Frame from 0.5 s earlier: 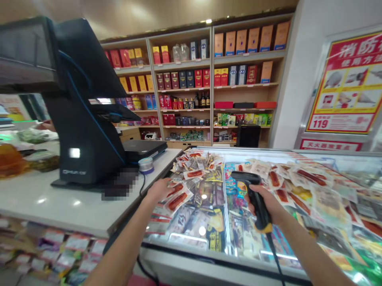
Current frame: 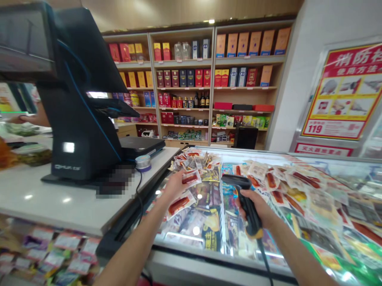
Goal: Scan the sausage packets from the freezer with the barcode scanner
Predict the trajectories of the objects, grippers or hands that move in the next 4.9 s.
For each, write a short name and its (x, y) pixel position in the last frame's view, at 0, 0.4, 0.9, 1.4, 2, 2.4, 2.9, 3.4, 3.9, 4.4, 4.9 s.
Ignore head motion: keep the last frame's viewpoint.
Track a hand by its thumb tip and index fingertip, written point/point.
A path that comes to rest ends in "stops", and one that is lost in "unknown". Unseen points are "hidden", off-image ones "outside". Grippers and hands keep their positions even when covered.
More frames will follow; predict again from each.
black and yellow barcode scanner: (246, 202) (248, 202) (248, 204) (286, 189) (288, 192) (253, 201) (241, 209) (240, 215) (246, 213) (249, 210) (249, 209)
red sausage packet: (190, 179) (205, 176) (215, 178) (227, 174) (236, 171) stops
red sausage packet: (178, 205) (178, 205) (178, 205) (178, 205) (178, 205) (182, 201) (197, 186) (206, 181) (213, 175) (218, 174) (220, 173)
left hand: (190, 183)/(188, 174) (202, 182)/(201, 170) (214, 183)/(211, 168) (228, 180)/(222, 166) (227, 184)/(226, 173) (181, 205)/(180, 196) (199, 191)/(197, 184) (201, 178)/(206, 178) (208, 172)/(213, 172) (214, 171)/(218, 170) (217, 169)/(221, 169)
right hand: (241, 191)/(239, 204) (244, 191)/(239, 200) (244, 191)/(240, 198) (281, 179)/(280, 185) (283, 182)/(281, 188) (247, 190)/(245, 197) (233, 198)/(234, 211) (233, 205)/(233, 215) (239, 203)/(240, 214) (242, 200)/(245, 212) (242, 197)/(245, 212)

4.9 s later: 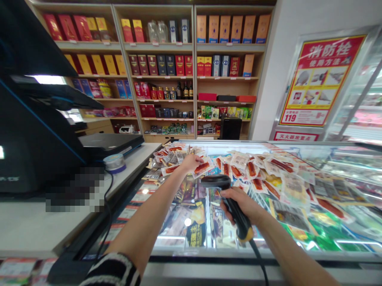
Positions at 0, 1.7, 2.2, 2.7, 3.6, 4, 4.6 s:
black and yellow barcode scanner: (229, 203) (265, 181) (246, 181) (174, 175) (160, 172) (186, 189) (181, 190)
red sausage packet: (202, 168) (238, 166) (224, 162) hidden hidden hidden hidden
clear packet of dark snacks: hidden hidden hidden hidden (192, 173) (223, 159) (221, 158)
left hand: (198, 164)/(203, 163) (238, 168)/(240, 165) (221, 171)/(220, 168) (169, 167)/(178, 171) (163, 166)/(169, 169) (189, 178)/(195, 188) (184, 179)/(189, 188)
right hand: (222, 192)/(224, 207) (260, 169)/(259, 178) (242, 171)/(240, 177) (177, 165)/(177, 169) (204, 165)/(203, 165) (235, 156)/(234, 155) (235, 153)/(234, 152)

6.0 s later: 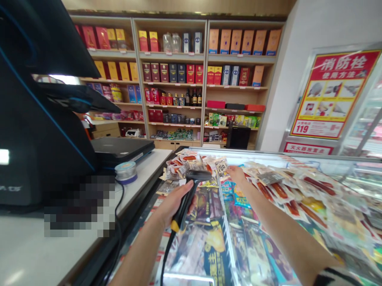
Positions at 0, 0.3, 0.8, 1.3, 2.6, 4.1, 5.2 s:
black and yellow barcode scanner: (187, 195) (185, 194) (191, 199) (203, 210) (187, 195) (195, 201) (190, 196)
small brown snack packet with white label: (221, 168) (229, 187) (224, 189) (244, 173) (246, 162) hidden hidden
left hand: (193, 182)/(196, 197) (190, 180)/(193, 194) (195, 186)/(198, 200) (208, 197)/(211, 214) (192, 180)/(196, 194) (199, 187)/(207, 198) (195, 183)/(198, 195)
right hand: (226, 170)/(225, 169) (240, 187)/(233, 186) (228, 182)/(231, 174) (249, 166)/(249, 161) (240, 156)/(241, 153) (257, 173)/(256, 172) unknown

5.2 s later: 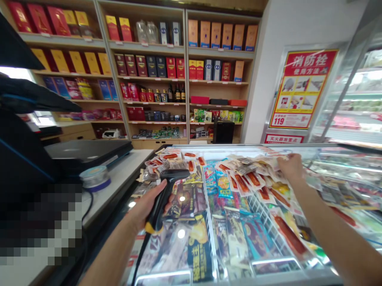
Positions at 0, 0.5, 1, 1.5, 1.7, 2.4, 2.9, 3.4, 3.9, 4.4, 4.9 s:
black and yellow barcode scanner: (163, 197) (166, 198) (163, 197) (161, 196) (158, 194) (159, 195) (157, 194) (159, 196) (175, 204) (181, 210) (181, 210)
brown snack packet with large characters: hidden hidden hidden hidden hidden hidden (191, 166) (197, 163) (236, 173) (233, 170) (231, 170)
red sausage packet: (201, 161) (201, 161) (201, 161) (201, 161) (201, 161) (189, 157) (207, 193) stops
left hand: (169, 183)/(172, 195) (172, 186)/(174, 195) (170, 185)/(174, 193) (167, 183)/(170, 193) (163, 180)/(167, 193) (165, 179)/(169, 193) (160, 180)/(164, 192) (164, 181)/(170, 194) (179, 190)/(185, 202) (182, 195)/(194, 204) (184, 194)/(196, 203)

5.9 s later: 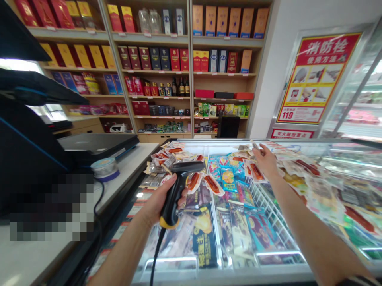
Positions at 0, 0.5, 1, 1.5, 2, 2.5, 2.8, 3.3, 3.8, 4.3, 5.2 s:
black and yellow barcode scanner: (177, 189) (171, 189) (177, 193) (180, 196) (177, 194) (164, 188) (164, 188) (169, 192) (174, 192) (169, 188) (167, 186)
brown snack packet with large characters: (258, 155) (264, 165) (264, 165) (264, 165) (264, 165) (264, 165) (264, 165) (264, 165) (264, 165) hidden hidden
red sausage packet: (212, 184) (212, 184) (222, 169) (227, 168) (232, 165) (261, 156) hidden hidden hidden hidden hidden
red sausage packet: (193, 181) (193, 181) (193, 181) (193, 181) (193, 181) (193, 181) (193, 182) (213, 170) (218, 169) (254, 153) hidden
left hand: (179, 178)/(187, 187) (175, 177)/(182, 185) (180, 180)/(187, 188) (184, 182)/(190, 191) (181, 181)/(186, 193) (169, 175)/(174, 187) (169, 176)/(172, 190) (175, 178)/(180, 190) (179, 180)/(185, 189) (175, 175)/(178, 188) (171, 172)/(174, 185)
right hand: (254, 150)/(257, 145) (226, 165)/(226, 163) (222, 174)/(220, 165) (226, 174)/(226, 161) (232, 170)/(231, 159) (257, 153)/(261, 147) (196, 179)/(204, 173) (218, 175)/(217, 165) (223, 175)/(220, 163) (256, 156)/(258, 151) (201, 165)/(200, 167)

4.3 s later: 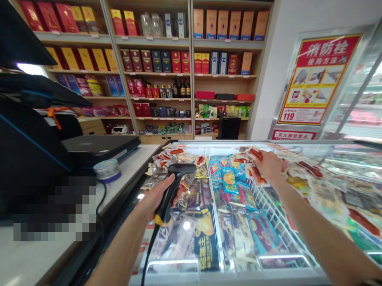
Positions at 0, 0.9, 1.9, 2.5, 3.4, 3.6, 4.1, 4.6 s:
black and yellow barcode scanner: (171, 189) (168, 187) (178, 194) (180, 197) (162, 187) (163, 187) (169, 188) (173, 191)
red sausage packet: (201, 160) (200, 162) (221, 171) (224, 168) (243, 160) stops
small clear snack packet: hidden hidden hidden hidden (197, 167) (197, 167) (209, 165) (212, 169)
left hand: (176, 176)/(180, 189) (173, 174)/(176, 186) (182, 181)/(187, 192) (184, 183)/(189, 193) (168, 174)/(173, 182) (168, 174)/(173, 181) (172, 176)/(176, 190) (175, 178)/(184, 183)
right hand: (257, 158)/(259, 152) (202, 167)/(201, 168) (220, 174)/(221, 168) (225, 172)/(225, 165) (217, 165)/(220, 162) (188, 178)/(195, 171) (212, 167)/(212, 165) (214, 170)/(213, 168)

